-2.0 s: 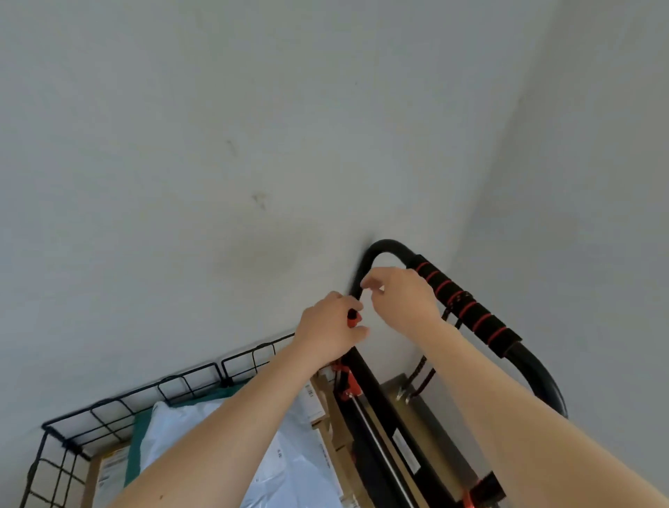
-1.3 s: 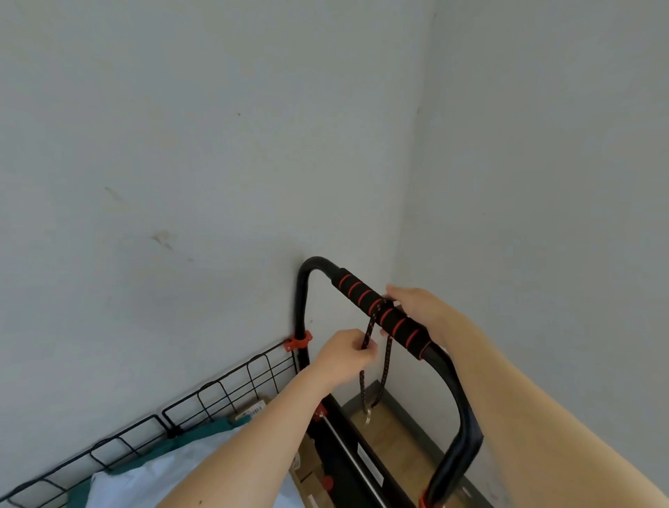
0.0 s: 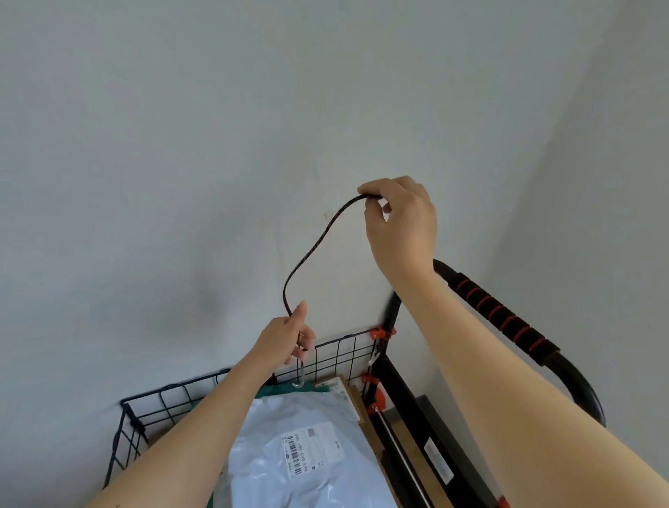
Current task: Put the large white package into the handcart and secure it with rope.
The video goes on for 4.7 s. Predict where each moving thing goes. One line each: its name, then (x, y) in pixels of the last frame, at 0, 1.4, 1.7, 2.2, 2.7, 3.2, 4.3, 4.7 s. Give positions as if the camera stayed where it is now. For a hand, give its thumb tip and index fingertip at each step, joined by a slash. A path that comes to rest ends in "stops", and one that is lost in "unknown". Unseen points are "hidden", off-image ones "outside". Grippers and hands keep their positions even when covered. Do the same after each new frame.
black and red bungee cord with hooks: (326, 230) (302, 387) (302, 373) (297, 339) (290, 367) (288, 375) (286, 376) (286, 389)
large white plastic mailer package: (303, 461) (300, 458) (290, 454) (264, 457) (269, 467) (272, 472) (250, 461) (242, 480)
left hand: (305, 301)/(315, 338) (275, 426)/(236, 435) (233, 437)/(237, 433) (212, 431)/(211, 387) (242, 430)/(187, 424) (189, 464)/(183, 482) (207, 428)/(205, 404) (226, 433)/(223, 428)
right hand: (378, 197)/(361, 187) (320, 371)/(315, 375) (319, 375)/(319, 378) (286, 373)/(281, 375) (277, 409)/(280, 408) (275, 413)/(275, 413) (266, 424)/(264, 422) (256, 435)/(256, 431)

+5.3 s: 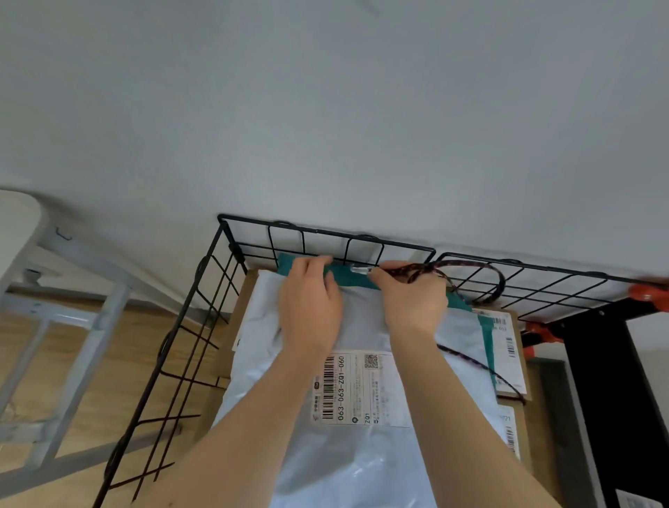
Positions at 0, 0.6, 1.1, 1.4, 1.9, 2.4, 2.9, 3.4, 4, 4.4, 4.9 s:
black and red bungee cord with hooks: (455, 274) (419, 272) (408, 278) (401, 273) (403, 259) (390, 253) (395, 253) stops
left hand: (325, 272)/(327, 257) (328, 290)/(329, 269) (324, 284)/(328, 267) (319, 285)/(328, 265) (326, 282)/(322, 279) (325, 275)/(328, 281) (325, 278)/(326, 282) (327, 277)/(329, 276) (324, 268)/(325, 271) (327, 269)/(325, 269) (333, 267)/(334, 266)
right hand: (374, 268)/(378, 269) (371, 257)/(364, 250) (355, 271)/(348, 266) (356, 265)/(350, 264) (343, 258)/(344, 269) (337, 253)/(353, 287) (342, 252)/(352, 286) (349, 250)/(364, 290) (349, 253)/(363, 286) stops

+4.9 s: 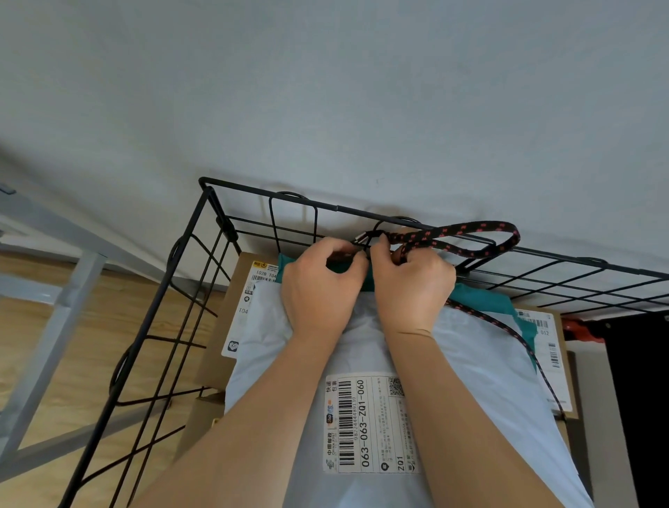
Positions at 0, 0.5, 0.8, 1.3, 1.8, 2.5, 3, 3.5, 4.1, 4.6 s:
black and red bungee cord with hooks: (444, 239) (433, 225) (420, 256) (432, 271) (530, 340) (403, 387) (399, 385) (433, 418) (411, 476) (401, 457)
left hand: (359, 249)/(359, 246) (360, 254)/(360, 256) (384, 289)/(376, 281) (401, 416)/(377, 433) (463, 478)/outside outside outside/(307, 504) outside outside outside
right hand: (380, 237)/(396, 274) (381, 234)/(400, 272) (429, 261)/(425, 263) (537, 313)/(508, 286) outside outside outside outside outside outside

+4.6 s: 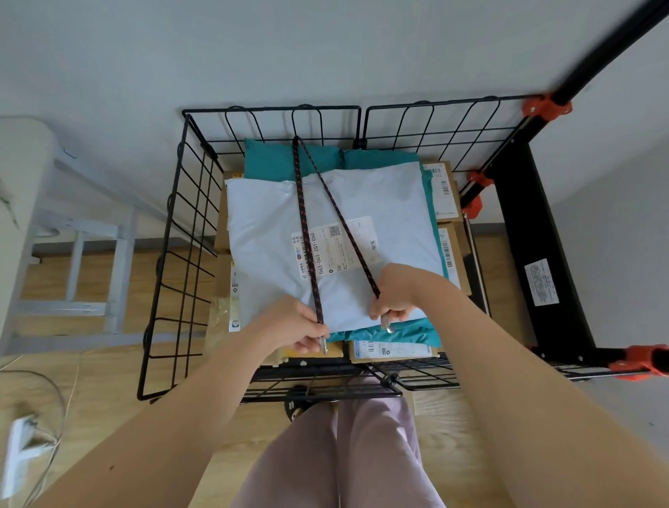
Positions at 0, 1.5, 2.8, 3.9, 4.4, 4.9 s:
black and red bungee cord with hooks: (319, 220) (308, 229) (305, 230) (314, 207) (318, 203) (329, 218)
left hand: (327, 330)/(327, 333) (306, 348)/(306, 355) (313, 362)/(312, 371) (349, 236)/(354, 243) (362, 224)/(359, 230) (384, 294)/(386, 299)
right hand: (377, 312)/(381, 320) (346, 301)/(340, 296) (351, 306)/(345, 304) (363, 286)/(373, 278) (381, 254)/(383, 263) (404, 328)/(406, 334)

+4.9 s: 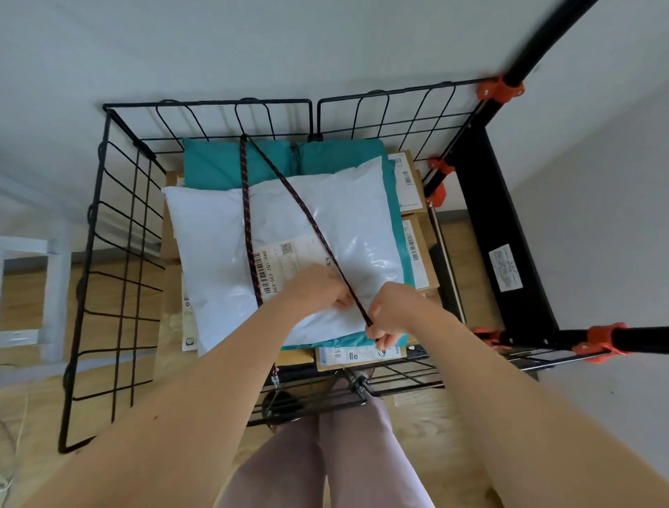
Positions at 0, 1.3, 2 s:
left hand: (347, 297)/(349, 303) (360, 312)/(348, 328) (280, 337)/(277, 345)
right hand: (370, 332)/(373, 338) (361, 360)/(370, 355) (361, 326)/(369, 322)

